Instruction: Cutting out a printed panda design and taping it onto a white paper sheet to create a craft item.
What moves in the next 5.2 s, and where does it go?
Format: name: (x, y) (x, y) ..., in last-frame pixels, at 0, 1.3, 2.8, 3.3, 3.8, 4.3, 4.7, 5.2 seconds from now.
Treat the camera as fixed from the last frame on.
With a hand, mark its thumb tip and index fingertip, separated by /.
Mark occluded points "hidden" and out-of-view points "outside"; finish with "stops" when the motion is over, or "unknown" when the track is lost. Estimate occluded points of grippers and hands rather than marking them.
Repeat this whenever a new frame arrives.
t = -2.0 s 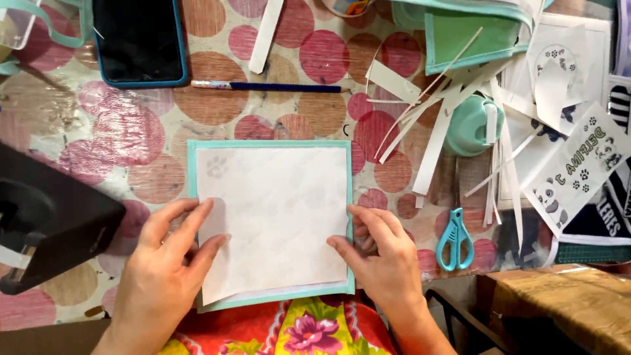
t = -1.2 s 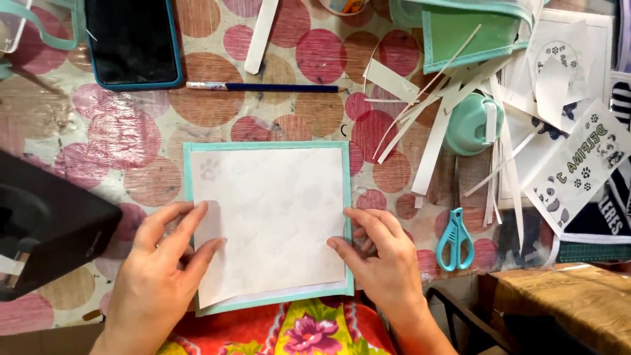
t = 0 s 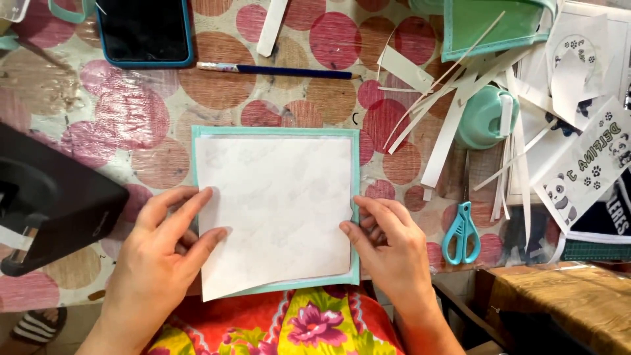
panda-printed paper sheet: (275, 214) (276, 212) (283, 207) (280, 208) (278, 209) (273, 214) (275, 212) (317, 115)
left hand: (219, 235)/(208, 195) (223, 233)/(210, 192) (224, 236)/(211, 193) (221, 240)/(191, 177) (220, 240)/(183, 173) (219, 240)/(184, 179) (223, 246)/(203, 199) (212, 264)/(147, 212)
right hand: (346, 226)/(355, 201) (342, 242)/(350, 222) (336, 242)/(344, 215) (337, 241)/(345, 213) (333, 237)/(339, 207) (294, 204)/(292, 122) (294, 200)/(302, 139) (388, 158)/(393, 137)

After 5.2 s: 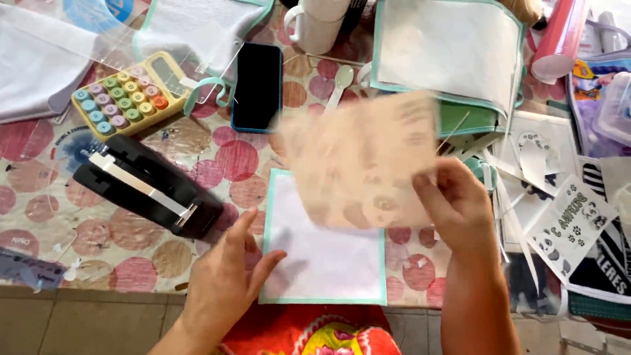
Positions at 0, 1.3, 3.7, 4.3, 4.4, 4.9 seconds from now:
panda-printed paper sheet: (363, 161) (302, 232) (302, 230) stops
dark blue pencil: hidden (404, 174) (458, 306) (430, 298) (427, 297) (425, 281)
transparent blue ruler: (24, 268) hidden hidden (347, 217) stops
left hand: (282, 260)/(252, 212) (273, 256)/(266, 218) unknown
right hand: (409, 187)/(411, 176) (436, 192)/(434, 182) (434, 261)/(433, 247) (402, 257)/(403, 242) (397, 259)/(400, 241) (396, 252)/(403, 232)

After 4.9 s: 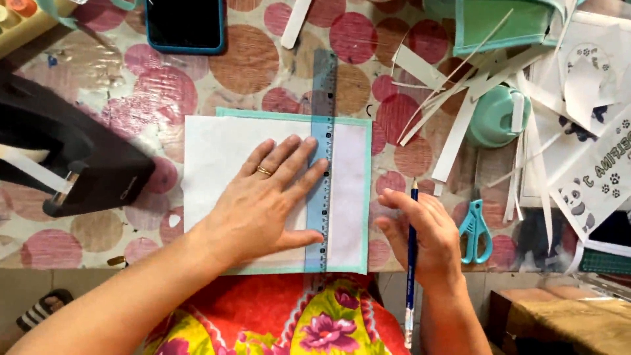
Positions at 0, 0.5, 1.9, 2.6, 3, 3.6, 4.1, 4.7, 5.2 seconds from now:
dark blue pencil: (411, 263) (407, 256) (412, 200) (417, 190) (415, 188) (393, 174) (399, 176) (410, 227) (405, 283)
right hand: (380, 219)/(390, 194) (376, 218)/(386, 192) (383, 151)/(385, 151) (384, 144)/(382, 151) (378, 142)/(377, 149) (357, 147)/(355, 138) (359, 151)/(355, 145) (356, 218)/(353, 220) (354, 265)/(348, 266)

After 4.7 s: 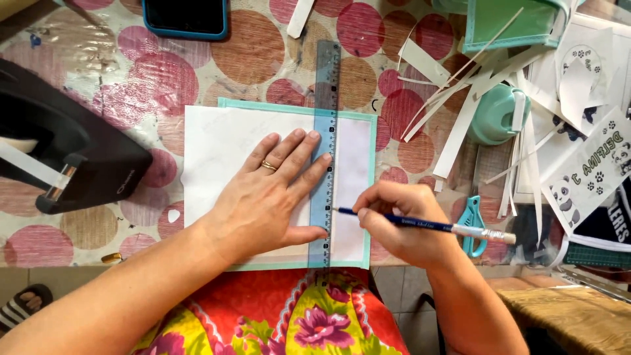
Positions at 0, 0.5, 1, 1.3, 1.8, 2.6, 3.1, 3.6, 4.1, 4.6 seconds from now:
panda-printed paper sheet: (259, 181) (259, 183) (263, 190) (263, 193) (276, 187) (203, 197) (208, 189) (204, 195) (186, 192) (172, 196)
dark blue pencil: (424, 224) (420, 282) (364, 328) (441, 339) (467, 287) (496, 228) (456, 234) stops
transparent blue ruler: (323, 162) (326, 170) (332, 201) (398, 229) (423, 209) (418, 221) stops
turquoise-handled scissors: (471, 210) (471, 210) (471, 210) (471, 210) (471, 210) (471, 210) (478, 215) (502, 221) (369, 271) (345, 281)
left hand: (321, 234)/(329, 157) (323, 235)/(330, 156) (282, 206)/(256, 140) (259, 223)/(207, 152) (260, 216)/(225, 150) (184, 243)/(183, 220) (179, 246)/(164, 202) (176, 253)/(156, 209) (157, 252)/(136, 211) (156, 267)/(121, 210)
right hand: (363, 214)/(359, 215) (361, 261)/(354, 261) (323, 284)/(325, 262) (393, 272)/(393, 252) (439, 237)/(433, 220) (452, 215)/(461, 223) (482, 233)/(485, 230) (497, 250)/(502, 246) (356, 310)/(353, 284) (340, 328)/(329, 303)

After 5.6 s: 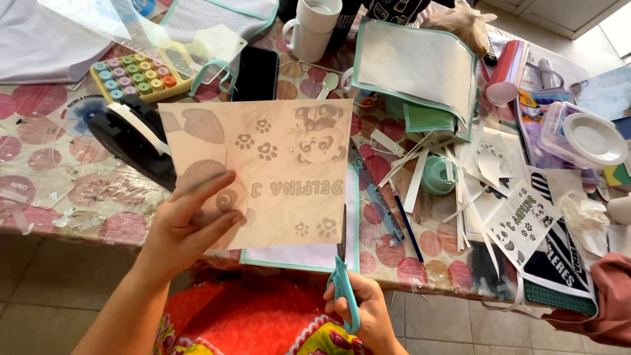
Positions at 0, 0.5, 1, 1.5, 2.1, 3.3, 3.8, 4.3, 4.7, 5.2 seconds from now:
panda-printed paper sheet: (260, 175) (261, 174) (261, 174) (271, 185) (280, 196) (288, 219) (295, 229) (302, 238) (317, 233) (391, 197)
turquoise-handled scissors: (341, 273) (342, 273) (342, 272) (345, 273) (353, 269) (359, 263) (364, 264) (370, 264) (381, 255) (439, 217)
left hand: (236, 217)/(233, 176) (237, 217)/(234, 176) (238, 218)/(234, 177) (243, 226)/(243, 183) (247, 234)/(250, 191) (254, 251)/(261, 208) (259, 258)/(268, 216) (262, 262)/(271, 223) (277, 255)/(289, 219) (353, 218)/(369, 184)
right hand: (337, 299)/(327, 299) (339, 299)/(327, 299) (330, 293)/(328, 301) (331, 291)/(331, 301) (332, 289)/(335, 298) (332, 289)/(337, 291) (335, 283)/(340, 280) (345, 275)/(347, 276) (356, 266)/(357, 264) (424, 235)/(422, 233)

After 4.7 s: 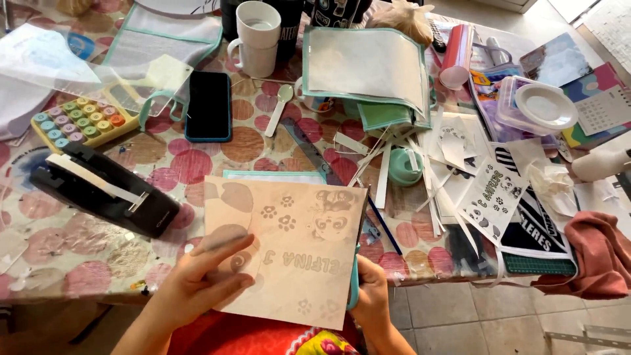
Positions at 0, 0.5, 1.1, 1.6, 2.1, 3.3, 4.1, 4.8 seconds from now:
panda-printed paper sheet: (282, 250) (352, 201) (326, 188) (301, 176) (291, 236) (290, 229) (277, 230) (274, 227)
turquoise-handled scissors: (356, 258) (409, 211) (431, 208) stops
left hand: (245, 280)/(251, 242) (317, 228)/(327, 192) (293, 216)/(310, 190) (253, 212)/(254, 209) (217, 266)/(221, 254) (222, 229)/(237, 213) (223, 234)/(238, 216) (224, 236)/(239, 214)
right hand: (330, 275)/(331, 272) (395, 231)/(393, 229) (428, 221)/(440, 218) (363, 196)/(360, 188) (333, 238)/(340, 230) (338, 243)/(345, 234) (325, 243)/(338, 223) (319, 239)/(327, 218)

